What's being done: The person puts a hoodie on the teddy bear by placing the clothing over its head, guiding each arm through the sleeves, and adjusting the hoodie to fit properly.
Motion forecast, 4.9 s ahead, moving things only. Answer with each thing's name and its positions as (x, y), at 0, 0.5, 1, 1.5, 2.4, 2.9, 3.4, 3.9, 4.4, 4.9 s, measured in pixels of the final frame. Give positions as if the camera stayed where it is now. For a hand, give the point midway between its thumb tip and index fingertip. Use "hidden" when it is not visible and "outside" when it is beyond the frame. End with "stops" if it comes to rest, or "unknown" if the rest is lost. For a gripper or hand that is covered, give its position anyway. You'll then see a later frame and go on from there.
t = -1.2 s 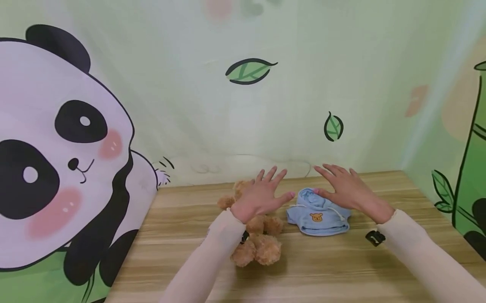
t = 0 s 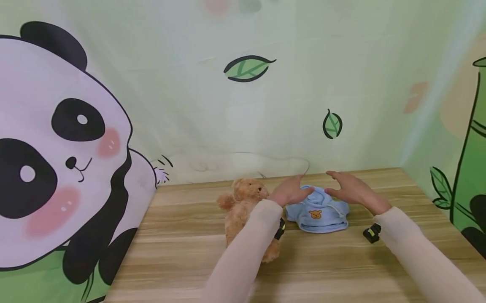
small light blue hoodie: (317, 211) (317, 211) (319, 211) (318, 210) (321, 211) (323, 204) (321, 197) (304, 191) (278, 191) (260, 197)
left hand: (301, 178) (296, 183) (294, 197) (292, 204) (297, 196) (300, 189) (296, 184) (280, 178) (257, 176) (242, 180)
right hand: (316, 179) (319, 184) (320, 192) (321, 197) (323, 194) (325, 187) (322, 180) (309, 175) (288, 176) (272, 181)

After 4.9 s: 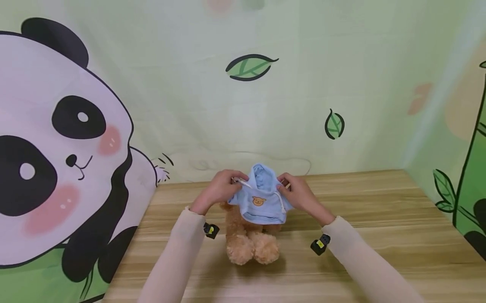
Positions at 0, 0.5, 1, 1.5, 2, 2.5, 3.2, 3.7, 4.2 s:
tan plush teddy bear: (250, 229) (250, 229) (250, 229) (247, 230) (251, 230) (272, 229) (284, 230) stops
small light blue hoodie: (260, 197) (255, 203) (254, 204) (251, 204) (255, 203) (271, 202) (281, 204) stops
left hand: (242, 180) (237, 183) (232, 187) (227, 191) (229, 193) (244, 196) (253, 194) (263, 209) (264, 212)
right hand: (273, 182) (267, 189) (266, 193) (264, 204) (269, 203) (286, 198) (294, 198) (293, 193) (286, 213)

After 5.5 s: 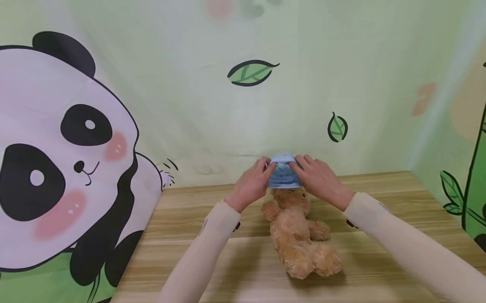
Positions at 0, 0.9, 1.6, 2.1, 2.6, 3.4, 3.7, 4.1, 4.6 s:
tan plush teddy bear: (294, 231) (294, 231) (294, 231) (294, 231) (290, 227) (286, 226) stops
small light blue hoodie: (283, 172) (283, 170) (286, 175) (285, 174) (285, 178) (283, 181) (284, 180) (282, 182) (282, 187)
left hand: (267, 169) (270, 169) (274, 176) (280, 187) (276, 192) (274, 193) (274, 192) (273, 196) (271, 200)
right hand: (287, 168) (285, 168) (286, 174) (292, 186) (288, 192) (286, 194) (286, 193) (285, 194) (286, 199)

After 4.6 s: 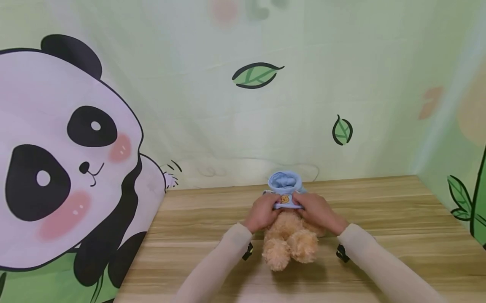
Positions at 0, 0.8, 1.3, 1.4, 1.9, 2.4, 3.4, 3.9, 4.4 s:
left hand: (275, 203) (263, 200) (263, 202) (263, 203) (268, 199) (269, 197) (268, 199) (268, 199) (268, 205)
right hand: (290, 202) (300, 202) (294, 201) (294, 201) (293, 197) (291, 195) unknown

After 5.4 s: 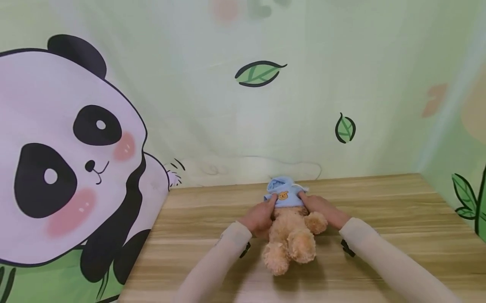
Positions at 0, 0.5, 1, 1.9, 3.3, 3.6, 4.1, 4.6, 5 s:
small light blue hoodie: (285, 193) (287, 192) (287, 194) (287, 193) (287, 200) (287, 205) (288, 206) stops
left hand: (272, 203) (273, 199) (269, 198) (275, 204) (279, 213) (280, 219) (277, 217) stops

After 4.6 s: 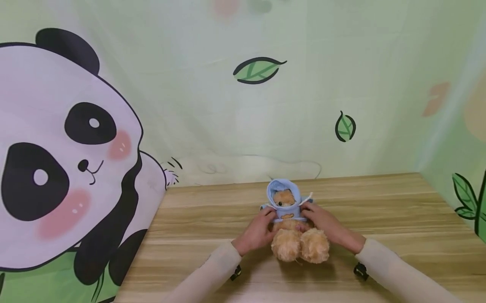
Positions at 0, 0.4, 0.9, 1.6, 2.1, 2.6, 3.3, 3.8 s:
small light blue hoodie: (286, 209) (287, 209) (288, 214) (286, 208) (288, 209) (291, 212) (287, 209) (287, 199)

